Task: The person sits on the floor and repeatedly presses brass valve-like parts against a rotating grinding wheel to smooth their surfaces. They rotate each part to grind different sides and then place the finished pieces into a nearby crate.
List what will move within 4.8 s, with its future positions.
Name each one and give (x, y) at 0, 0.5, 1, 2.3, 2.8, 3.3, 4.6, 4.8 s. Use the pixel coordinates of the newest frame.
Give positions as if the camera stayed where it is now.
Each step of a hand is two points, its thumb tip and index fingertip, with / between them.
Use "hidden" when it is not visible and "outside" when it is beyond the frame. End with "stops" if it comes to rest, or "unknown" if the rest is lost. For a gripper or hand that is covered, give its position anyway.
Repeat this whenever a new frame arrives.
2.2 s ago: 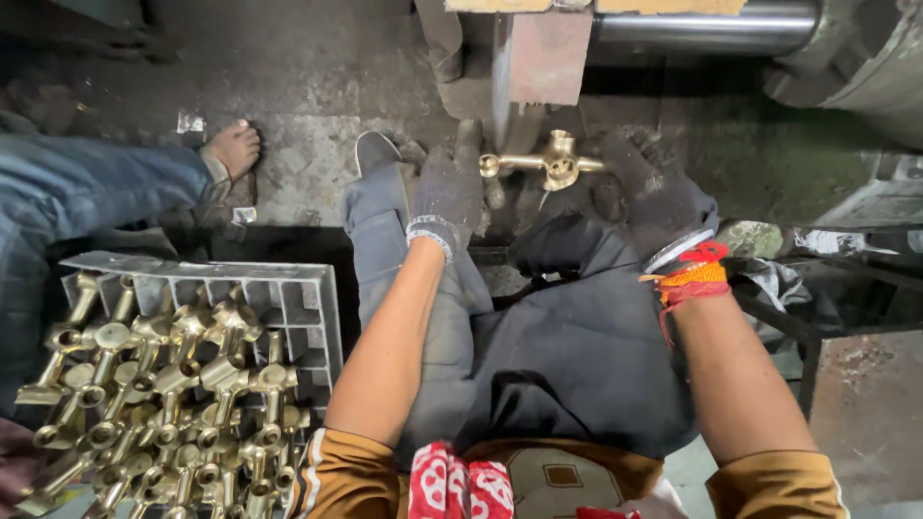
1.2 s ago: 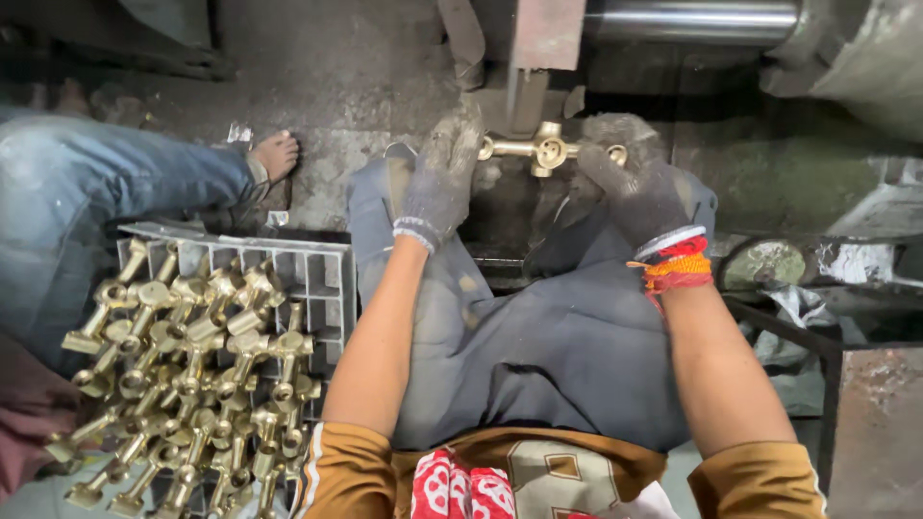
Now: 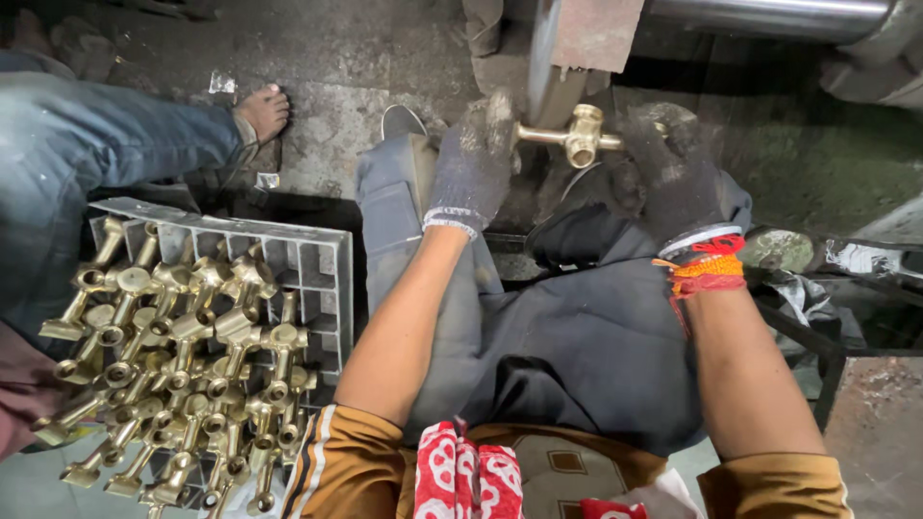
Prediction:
brass cross-shaped valve body: (583, 138) (579, 145) (582, 143) (575, 147) (596, 402) (605, 426) (564, 417) (568, 414)
left hand: (505, 124)/(505, 102) (509, 127)/(506, 107) (497, 107)/(502, 134) (486, 101)/(511, 142) (603, 255)/(606, 189) (633, 267)/(655, 217) (595, 283)/(605, 230) (586, 278)/(602, 232)
right hand: (640, 129)/(630, 127) (653, 138)/(642, 136) (633, 139)/(629, 127) (633, 138)/(617, 143) (536, 477)/(562, 464) (540, 503)/(576, 487) (513, 501)/(538, 484) (516, 493)/(545, 449)

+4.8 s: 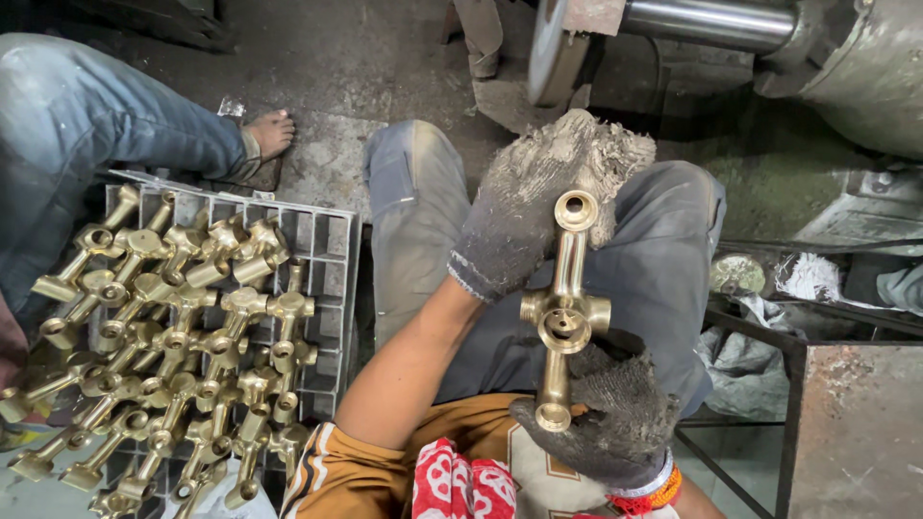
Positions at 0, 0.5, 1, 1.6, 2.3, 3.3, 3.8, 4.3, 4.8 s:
brass cross-shaped valve body: (564, 316) (561, 315) (561, 316) (589, 263) (554, 127) (566, 143) (601, 318) (627, 314) (587, 324)
left hand: (573, 199)/(583, 148) (589, 209)/(593, 171) (588, 199)/(594, 162) (500, 185)/(522, 159) (492, 105)/(502, 125) (484, 148)/(489, 117) (569, 186)/(578, 139) (561, 225)/(567, 166) (579, 211)/(602, 173)
right hand: (517, 409)/(544, 349) (521, 402)/(542, 372) (526, 397)/(548, 379) (610, 316)/(646, 293) (598, 131)/(593, 103) (609, 152)/(613, 134) (543, 417)/(591, 368) (580, 400)/(597, 370) (612, 383)/(536, 362)

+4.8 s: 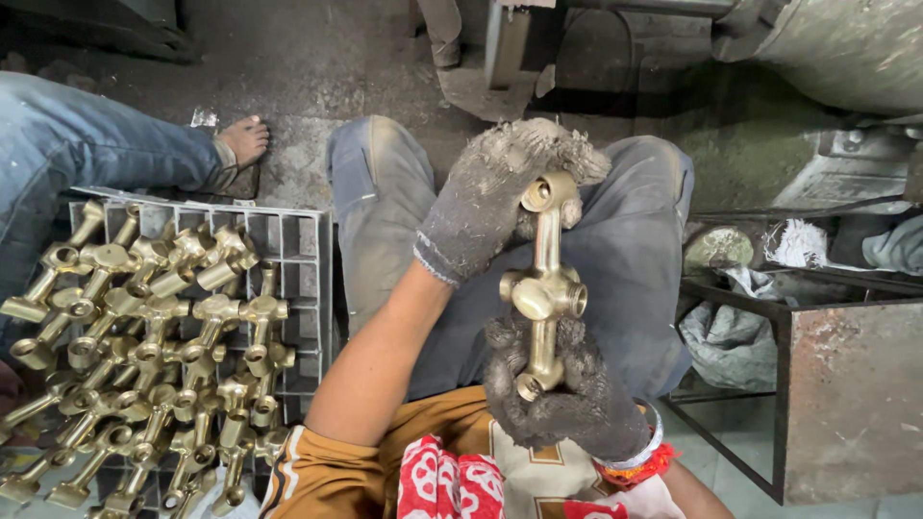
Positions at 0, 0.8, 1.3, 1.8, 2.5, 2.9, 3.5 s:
brass cross-shaped valve body: (545, 294) (547, 314) (518, 246) (212, 220) (224, 214) (239, 228) hidden
left hand: (537, 184)/(555, 144) (559, 196)/(581, 172) (456, 194)/(470, 172) (249, 187)/(196, 202) (238, 220)/(190, 228) (249, 248)/(240, 226) (320, 210)/(279, 177)
right hand: (562, 346)/(495, 333) (548, 340)/(505, 351) (594, 289)/(583, 279) (694, 217)/(667, 203) (702, 211)/(671, 204) (680, 211)/(670, 192) (654, 203)/(667, 192)

